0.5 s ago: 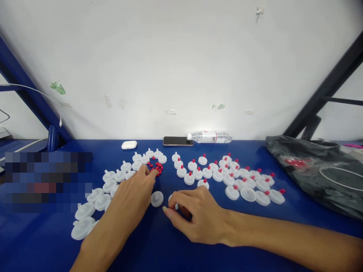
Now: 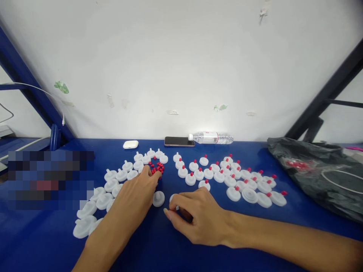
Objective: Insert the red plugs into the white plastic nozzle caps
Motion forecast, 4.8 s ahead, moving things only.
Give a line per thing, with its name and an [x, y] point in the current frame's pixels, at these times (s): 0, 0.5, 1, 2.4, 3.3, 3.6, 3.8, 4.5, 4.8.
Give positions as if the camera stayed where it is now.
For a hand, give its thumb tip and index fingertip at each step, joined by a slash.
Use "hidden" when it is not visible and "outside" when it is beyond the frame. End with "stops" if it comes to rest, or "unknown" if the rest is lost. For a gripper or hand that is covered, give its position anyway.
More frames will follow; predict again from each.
white plastic nozzle cap: [158, 199] [158, 199] [158, 199] [161, 202] [158, 196] [171, 201] stops
small red plug: hidden hidden hidden hidden [153, 189] [163, 199] [161, 202] [174, 210] [174, 211]
left hand: [150, 181]/[156, 179] [147, 179]/[150, 179] [147, 183]/[147, 187] [158, 192]/[161, 202] [154, 190]/[158, 196] [162, 196]/[170, 205] [168, 203]/[176, 211] [165, 205]/[185, 197] [166, 205]/[182, 203]
right hand: [170, 211]/[175, 215] [170, 213]/[174, 217] [169, 214]/[174, 218] [169, 215]/[168, 214] [168, 209]/[169, 211] [167, 207]/[167, 203] [168, 207]/[173, 209] [175, 219]/[173, 205] [175, 220]/[174, 207]

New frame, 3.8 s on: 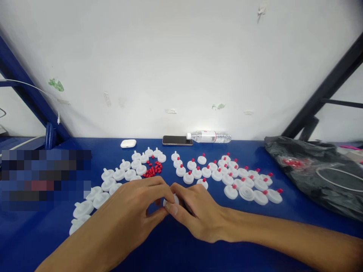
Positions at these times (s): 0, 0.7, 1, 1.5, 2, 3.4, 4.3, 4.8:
white plastic nozzle cap: [170, 201] [170, 201] [170, 201] [166, 198] [163, 196] [171, 183] stops
white plastic nozzle cap: hidden [136, 180] [136, 180] [136, 180] hidden [168, 205] stops
small red plug: [158, 202] [172, 210] [171, 210] hidden hidden [171, 177] stops
left hand: [166, 203]/[173, 211] [163, 205]/[183, 197] [163, 205]/[179, 203] [164, 197]/[172, 203] [161, 184]/[167, 181] [143, 177]/[147, 180] [155, 189]/[155, 196] [163, 192]/[166, 199]
right hand: [165, 207]/[171, 209] [173, 219]/[170, 204] [172, 220]/[172, 207] [169, 210]/[164, 199] [172, 224]/[160, 223] [164, 214]/[161, 199] [166, 213]/[162, 200] [162, 216]/[163, 204]

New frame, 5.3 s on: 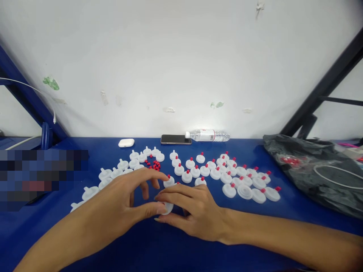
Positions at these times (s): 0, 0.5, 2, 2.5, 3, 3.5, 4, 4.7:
white plastic nozzle cap: [167, 208] [164, 219] hidden [165, 203] [174, 184] stops
white plastic nozzle cap: hidden hidden hidden [122, 211] [150, 199] [158, 200] stops
small red plug: [164, 204] [168, 230] hidden hidden hidden [173, 180] stops
left hand: [165, 202]/[164, 182] [166, 235]/[162, 230] [166, 238]/[167, 229] [118, 199]/[119, 201] [149, 192]/[150, 200] [136, 176]/[144, 174] [145, 182]/[147, 184] [152, 183]/[154, 190]
right hand: [159, 219]/[160, 203] [169, 221]/[162, 217] [170, 230]/[160, 229] [164, 210]/[157, 203] [169, 202]/[158, 193] [160, 219]/[150, 207] [161, 217]/[152, 208] [162, 215]/[151, 209]

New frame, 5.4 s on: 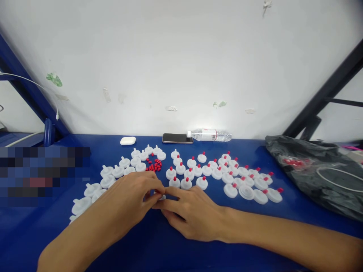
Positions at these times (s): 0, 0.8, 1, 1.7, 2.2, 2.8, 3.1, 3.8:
white plastic nozzle cap: [161, 198] [155, 197] [158, 196] [161, 200] [163, 203] [168, 201] stops
small red plug: hidden [152, 190] [155, 193] [161, 204] [166, 213] [169, 194] stops
left hand: [155, 193]/[163, 202] [151, 191]/[156, 199] [157, 191]/[169, 180] [161, 198]/[185, 190] [118, 167]/[127, 165] [113, 173]/[120, 171] [111, 167]/[122, 169] [130, 177]/[139, 182]
right hand: [166, 211]/[154, 207] [168, 206]/[161, 204] [166, 191]/[167, 190] [165, 216]/[166, 196] [158, 227]/[160, 210] [166, 199]/[158, 195] [166, 161]/[163, 160] [159, 158]/[162, 153]

